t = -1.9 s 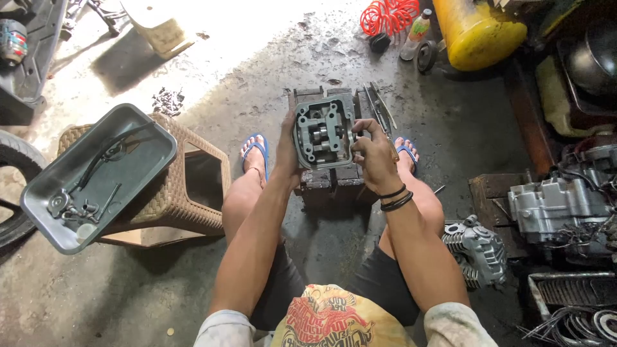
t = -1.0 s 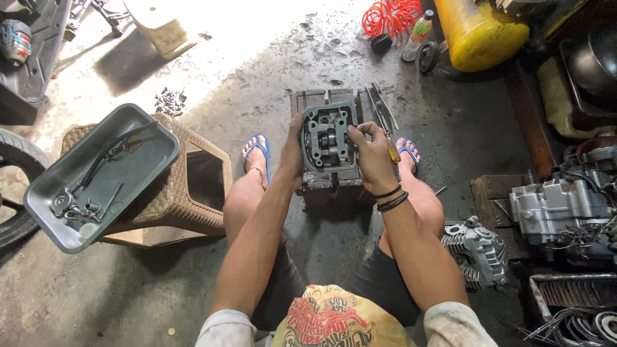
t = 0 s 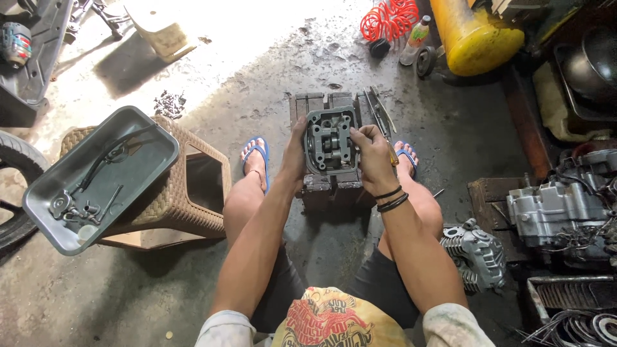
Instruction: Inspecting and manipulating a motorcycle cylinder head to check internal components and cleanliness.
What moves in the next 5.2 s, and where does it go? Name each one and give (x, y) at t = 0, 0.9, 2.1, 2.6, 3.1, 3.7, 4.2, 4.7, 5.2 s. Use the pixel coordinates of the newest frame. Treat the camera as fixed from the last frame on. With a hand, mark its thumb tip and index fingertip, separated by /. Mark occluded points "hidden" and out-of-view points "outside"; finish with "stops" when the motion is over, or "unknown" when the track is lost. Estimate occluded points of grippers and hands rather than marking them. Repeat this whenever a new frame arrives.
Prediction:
left hand: (302, 114)/(315, 116) (301, 114)/(312, 115) (299, 114)/(317, 118) (295, 110)/(306, 111) (297, 114)/(312, 116) (293, 108)/(306, 107) (298, 114)/(309, 112) (300, 114)/(311, 114) (299, 115)/(302, 111)
right hand: (353, 127)/(359, 134) (354, 128)/(359, 132) (350, 131)/(356, 132) (355, 154)/(359, 129) (351, 137)/(357, 132) (353, 154)/(358, 132) (349, 134)/(356, 132) (351, 153)/(358, 133) (350, 141)/(356, 132)

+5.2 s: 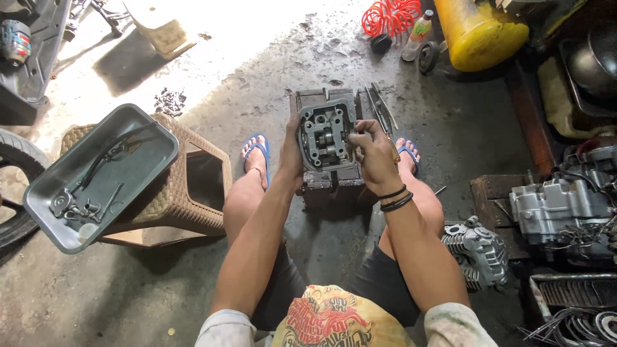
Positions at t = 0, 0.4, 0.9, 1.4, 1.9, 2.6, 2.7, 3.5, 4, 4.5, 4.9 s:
right hand: (351, 139)/(358, 130) (354, 128)/(361, 129) (354, 148)/(358, 130) (356, 128)/(360, 130) (353, 151)/(357, 129) (356, 129)/(360, 129) (351, 137)/(360, 132) (356, 125)/(359, 129) (355, 149)/(357, 132) (353, 136)/(357, 132) (351, 153)/(356, 134)

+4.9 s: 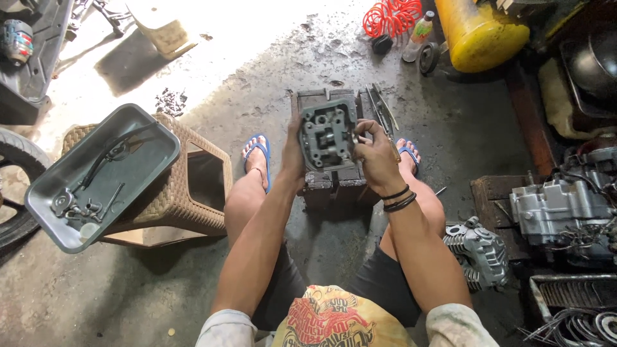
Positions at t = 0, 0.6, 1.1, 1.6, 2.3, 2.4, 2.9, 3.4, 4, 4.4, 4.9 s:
right hand: (351, 153)/(356, 134) (353, 134)/(357, 132) (353, 149)/(359, 134) (351, 143)/(356, 133) (354, 149)/(357, 135) (352, 151)/(356, 134) (354, 142)/(355, 133) (355, 151)/(357, 134) (353, 146)/(354, 133) (357, 128)/(359, 132) (352, 145)/(354, 132)

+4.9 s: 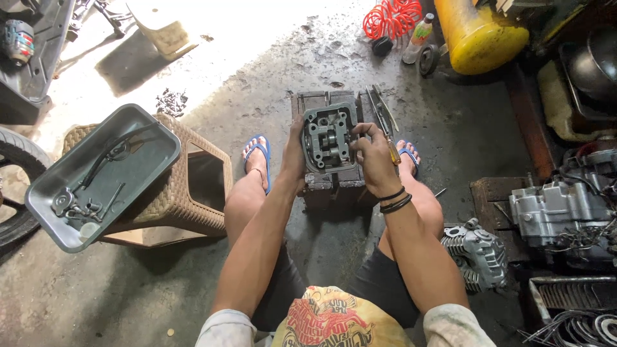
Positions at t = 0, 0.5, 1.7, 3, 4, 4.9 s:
right hand: (352, 146)/(354, 133) (352, 131)/(356, 135) (352, 152)/(354, 134) (354, 128)/(355, 133) (354, 129)/(357, 133) (357, 133)/(360, 130)

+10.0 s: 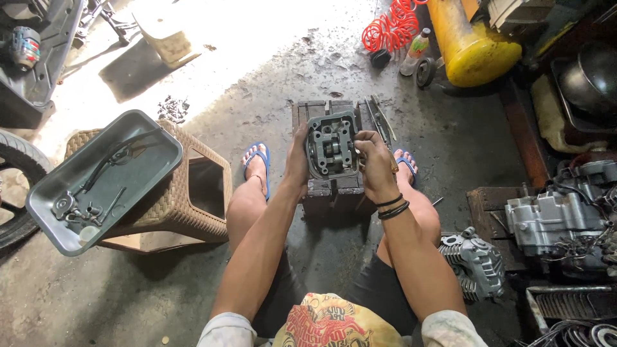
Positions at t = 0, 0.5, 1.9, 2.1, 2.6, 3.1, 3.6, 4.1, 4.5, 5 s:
right hand: (356, 143)/(356, 136) (353, 159)/(356, 138) (356, 137)/(359, 137) (355, 136)/(360, 139) (355, 141)/(357, 137) (354, 158)/(359, 142) (356, 136)/(359, 140) (354, 154)/(357, 141) (354, 137)/(358, 140) (355, 157)/(356, 139)

